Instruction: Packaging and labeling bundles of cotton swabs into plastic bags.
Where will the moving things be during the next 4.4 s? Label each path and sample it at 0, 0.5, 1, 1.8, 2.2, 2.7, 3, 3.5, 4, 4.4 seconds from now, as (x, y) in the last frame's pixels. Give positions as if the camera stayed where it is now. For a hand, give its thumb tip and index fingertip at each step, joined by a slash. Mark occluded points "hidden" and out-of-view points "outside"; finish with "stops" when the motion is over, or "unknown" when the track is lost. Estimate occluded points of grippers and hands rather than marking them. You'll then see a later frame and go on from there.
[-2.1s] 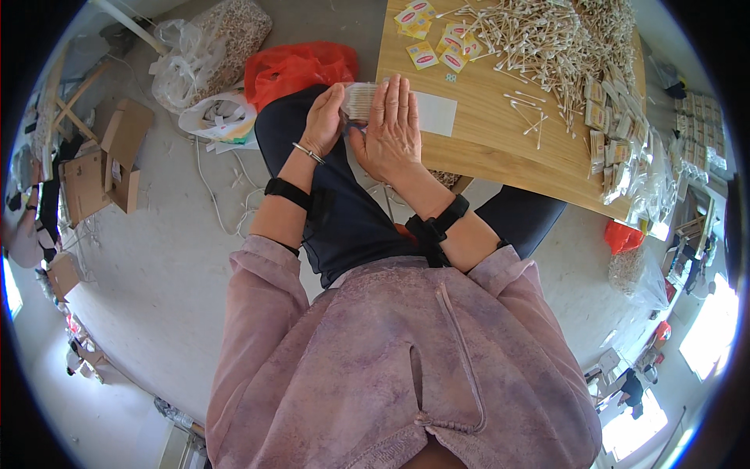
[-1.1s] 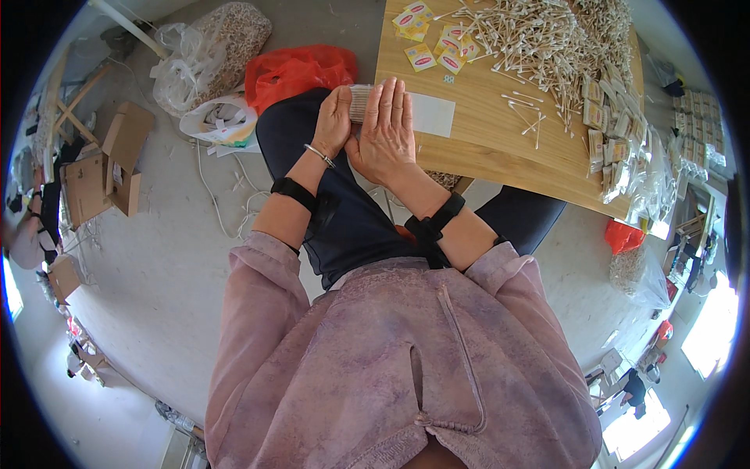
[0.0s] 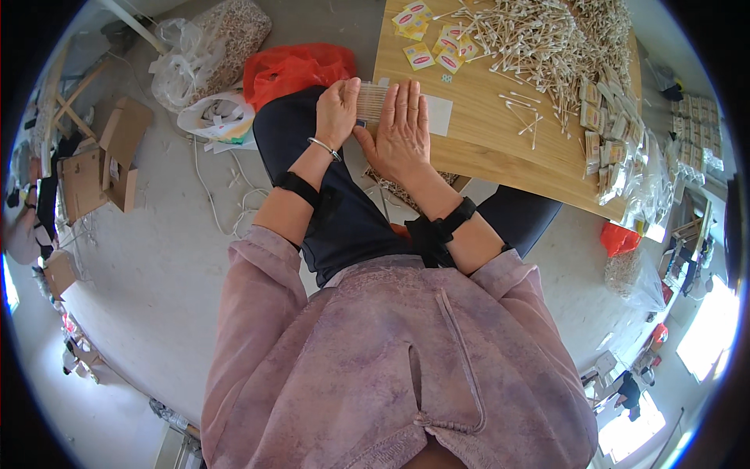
yellow and pink paper label: (418, 56) (418, 56) (410, 56) (384, 105) stops
right hand: (357, 131)/(398, 87) (354, 132)/(392, 88) (412, 69)/(416, 50) (392, 99)/(393, 97) (389, 100)/(390, 98) (387, 96)/(390, 92) (385, 101)/(388, 96) (391, 99)/(393, 98) (393, 97)/(396, 94) (390, 96)/(393, 92)

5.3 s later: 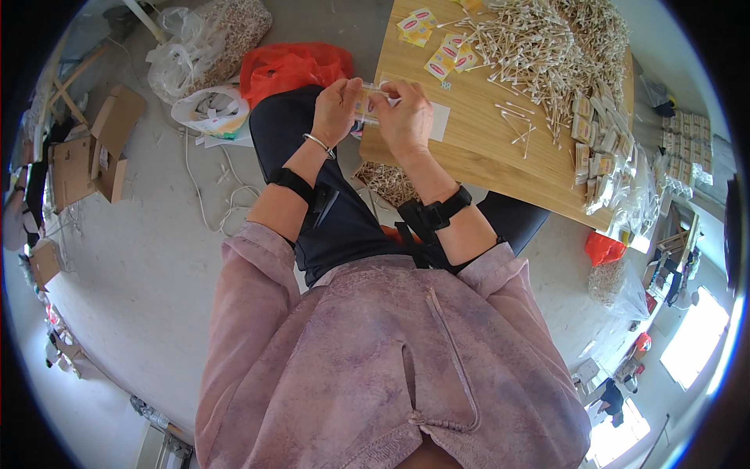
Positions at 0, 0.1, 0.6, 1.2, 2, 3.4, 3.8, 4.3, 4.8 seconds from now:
small bunch of loose cotton swabs: (518, 121) (518, 121) (518, 121) (518, 121) (518, 121) (476, 126) (468, 127) (459, 122) (460, 122)
left hand: (359, 80)/(357, 98) (360, 80)/(357, 98) (361, 80)/(357, 98) (361, 80)/(356, 96) (412, 103)/(415, 77) (439, 130)/(443, 111) (442, 130)/(447, 104) (441, 133)/(445, 113) (441, 134)/(441, 120)
right hand: (378, 98)/(383, 92) (384, 99)/(390, 92) (395, 103)/(400, 92) (348, 138)/(387, 91) (495, 126)/(523, 122) (470, 135)/(477, 114) (472, 126)/(474, 120) (457, 96)/(469, 94) (454, 110)/(455, 104)

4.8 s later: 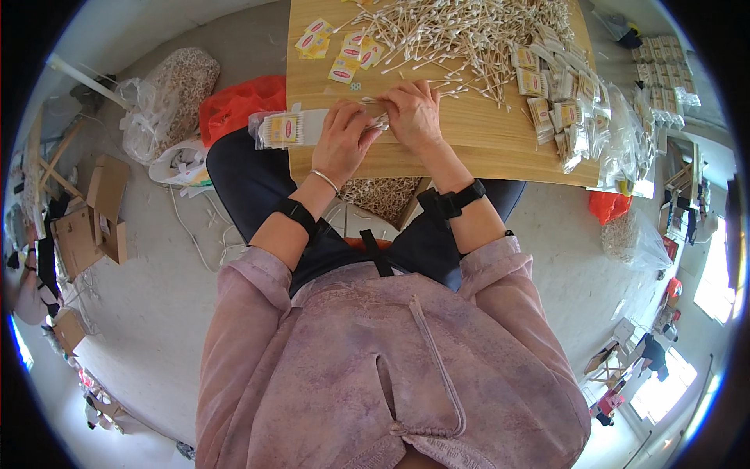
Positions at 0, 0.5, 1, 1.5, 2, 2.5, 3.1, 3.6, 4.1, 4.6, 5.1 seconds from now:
small bunch of loose cotton swabs: (376, 117) (373, 121) (377, 123) (370, 122) (375, 122) (366, 119) (370, 124) (371, 123) (359, 124) (363, 125) (368, 121)
left hand: (375, 133)/(369, 120) (377, 130)/(358, 94) (375, 136)/(362, 107) (373, 128)/(358, 100) (375, 137)/(368, 121) (376, 133)/(358, 98) (373, 135)/(352, 92) (362, 138)/(342, 100) (350, 141)/(329, 103) (347, 146)/(329, 107) (335, 157)/(322, 118)
right hand: (382, 106)/(381, 99) (393, 108)/(393, 104) (401, 112)/(401, 103) (386, 122)/(387, 117) (389, 104)/(391, 102) (387, 108)/(390, 105) (388, 94)/(392, 90) (404, 141)/(405, 139) (381, 150)/(384, 115) (366, 168)/(382, 120) (372, 148)/(372, 140)

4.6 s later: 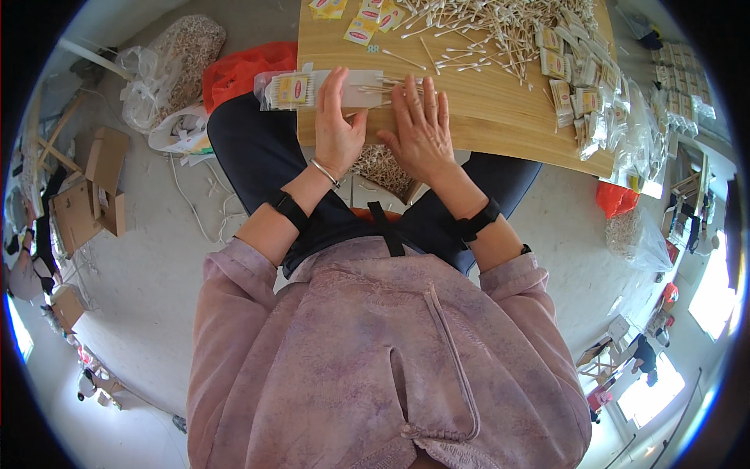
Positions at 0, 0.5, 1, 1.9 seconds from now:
left hand: (360, 112)/(345, 70) (347, 123)/(337, 81) (375, 111)/(369, 77) (374, 102)/(351, 56)
right hand: (379, 136)/(399, 88) (387, 115)/(388, 107) (412, 105)/(418, 92) (421, 99)/(421, 83)

